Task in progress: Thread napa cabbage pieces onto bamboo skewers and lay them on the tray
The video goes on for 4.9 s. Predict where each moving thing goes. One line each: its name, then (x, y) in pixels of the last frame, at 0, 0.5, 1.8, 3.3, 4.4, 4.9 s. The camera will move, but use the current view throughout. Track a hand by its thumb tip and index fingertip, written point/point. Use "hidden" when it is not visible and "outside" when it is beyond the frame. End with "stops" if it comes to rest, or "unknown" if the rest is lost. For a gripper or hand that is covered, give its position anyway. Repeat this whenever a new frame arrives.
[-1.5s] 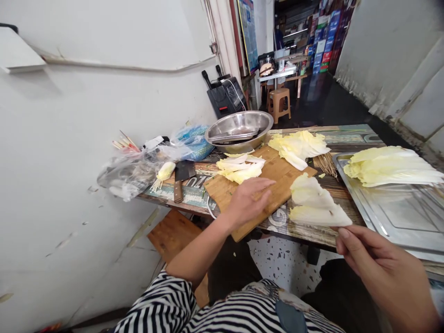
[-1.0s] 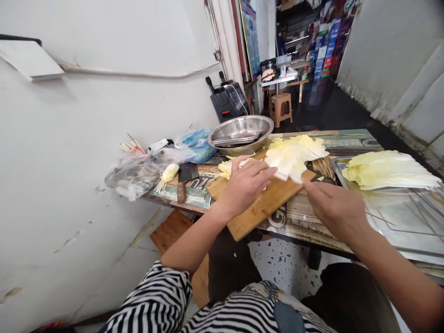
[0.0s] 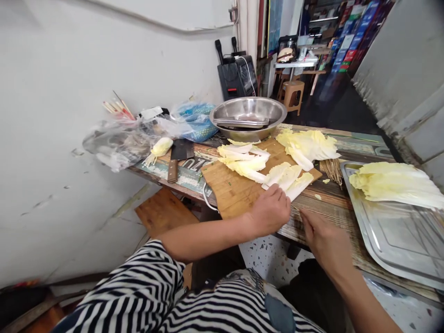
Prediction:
bamboo skewer: (297, 207) (295, 205) hidden hidden hidden (310, 243)
napa cabbage piece: (299, 187) (297, 187) hidden hidden hidden (307, 247)
napa cabbage piece: (288, 179) (287, 179) (252, 182) (247, 186) (261, 204) (255, 219)
napa cabbage piece: (276, 174) (276, 173) (255, 176) (239, 186) stops
left hand: (286, 204)/(283, 201) (278, 211)/(280, 206) (263, 193)/(259, 198) unknown

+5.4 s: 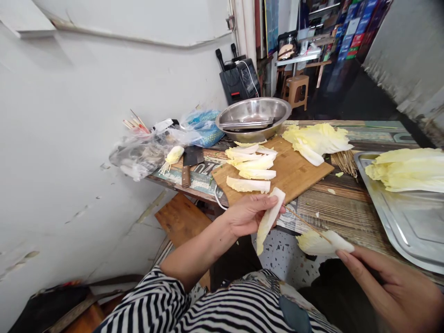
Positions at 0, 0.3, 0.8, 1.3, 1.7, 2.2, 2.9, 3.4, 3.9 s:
bamboo skewer: (325, 237) (326, 238) (329, 235) (326, 237) (319, 237) (321, 234) (321, 223) (315, 222) (317, 226)
napa cabbage piece: (324, 242) (325, 245) (328, 243) (329, 250) (318, 251) (321, 234) (317, 239) (322, 241) (321, 242)
napa cabbage piece: (269, 218) (272, 215) (277, 214) (279, 216) (285, 225) (298, 234) (306, 225) (309, 227) (310, 229)
napa cabbage piece: (248, 185) (248, 185) (248, 185) (248, 185) (248, 185) (248, 185) (266, 182) (266, 208) (270, 209)
left hand: (283, 198)/(280, 205) (285, 201)/(283, 208) (290, 209)/(288, 213) (293, 216)/(289, 219) (300, 225)/(296, 224) (306, 221)/(305, 215) (265, 184)/(267, 187) (278, 189)/(278, 191) (281, 194)/(277, 200)
right hand: (343, 259)/(336, 258) (342, 260)/(336, 256) (342, 252)/(337, 259) (349, 257)/(340, 265) (339, 256)/(337, 269) (325, 241)/(329, 259) (330, 240)/(335, 257) (336, 246)/(331, 256) (337, 245)/(325, 249)

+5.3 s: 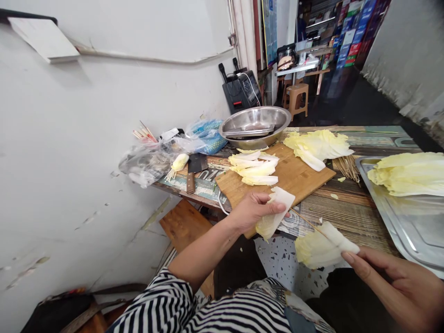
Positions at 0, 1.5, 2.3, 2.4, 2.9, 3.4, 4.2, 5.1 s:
bamboo skewer: (329, 239) (317, 236) (327, 226) (329, 226) (326, 228) stops
napa cabbage piece: (330, 254) (320, 252) (330, 243) (332, 244) (328, 250) (328, 249) (328, 256) (326, 256)
napa cabbage piece: (321, 242) (307, 243) (320, 232) (322, 233) (317, 237) (318, 237) (319, 243) (317, 245)
napa cabbage piece: (275, 212) (292, 236) (306, 220) (308, 221) (304, 224) (305, 224) (305, 228) (305, 230)
napa cabbage piece: (261, 179) (261, 179) (261, 175) (274, 178) (276, 203) (280, 204) (285, 206) (285, 210)
left hand: (290, 206)/(284, 212) (311, 234)/(303, 229) (270, 181)/(271, 186) (274, 180)/(271, 187) (287, 193)/(284, 197) (290, 194)/(288, 199) (297, 202)/(293, 212) (303, 210)/(297, 219)
right hand: (343, 257)/(337, 263) (333, 250)/(338, 270) (342, 249)/(338, 255) (344, 249)/(345, 263) (342, 251)/(332, 252) (341, 248)/(331, 249) (341, 256)/(337, 257) (340, 253)/(341, 267)

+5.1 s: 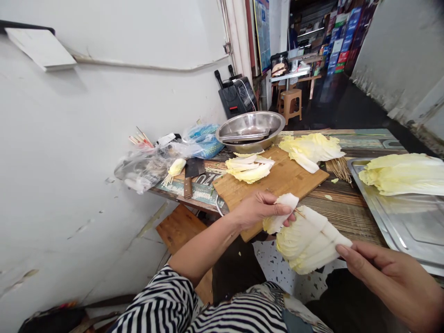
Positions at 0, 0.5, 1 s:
napa cabbage piece: (280, 212) (285, 215) (289, 217)
left hand: (297, 211)/(293, 220) (298, 212)/(296, 212) (299, 211)/(290, 211)

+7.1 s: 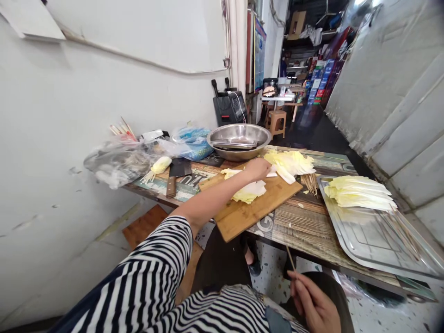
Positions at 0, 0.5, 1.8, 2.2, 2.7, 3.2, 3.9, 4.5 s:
bamboo skewer: (291, 261) (301, 248) (296, 246) (295, 248) (299, 253) (300, 251) (307, 256) (309, 242)
broad napa cabbage piece: (269, 173) (263, 213) (268, 246) (269, 241) (275, 244) (274, 245) (283, 260) (307, 258)
left hand: (270, 169)/(267, 174) (269, 194)/(270, 199) (275, 226)/(274, 234) (278, 230)/(276, 239) (287, 242)/(283, 248) (285, 240)/(283, 245) (296, 261)/(293, 264) (278, 204)/(280, 198)
right hand: (292, 280)/(281, 271) (306, 268)/(300, 259) (314, 267)/(300, 248) (313, 270)/(302, 254) (316, 271)/(305, 264) (318, 265)/(307, 259) (313, 270)/(301, 267) (328, 276)/(321, 266)

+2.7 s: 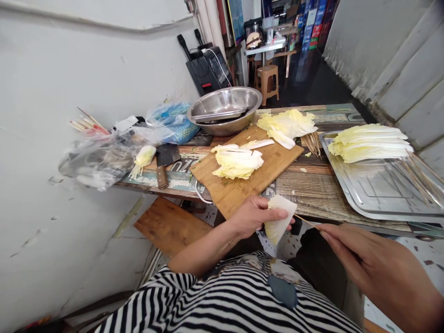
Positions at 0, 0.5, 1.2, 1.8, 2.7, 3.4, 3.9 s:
bamboo skewer: (307, 222) (308, 220) (316, 224) (316, 207) hidden (315, 203) (318, 205)
broad napa cabbage piece: (279, 218) (278, 219) (290, 232) (316, 223) hidden (319, 222) (319, 224)
napa cabbage piece: (257, 144) (257, 144) (257, 144) (257, 144) (286, 177) (275, 189) (277, 188)
left hand: (292, 215)/(289, 219) (290, 213)/(289, 216) (305, 234)/(301, 234) (278, 174)/(280, 167) (300, 170)/(291, 175) (287, 180)/(283, 185) (292, 181)/(288, 185)
right hand: (328, 239)/(314, 232) (329, 233)/(316, 227) (324, 238)/(310, 235) (340, 238)/(331, 229) unknown

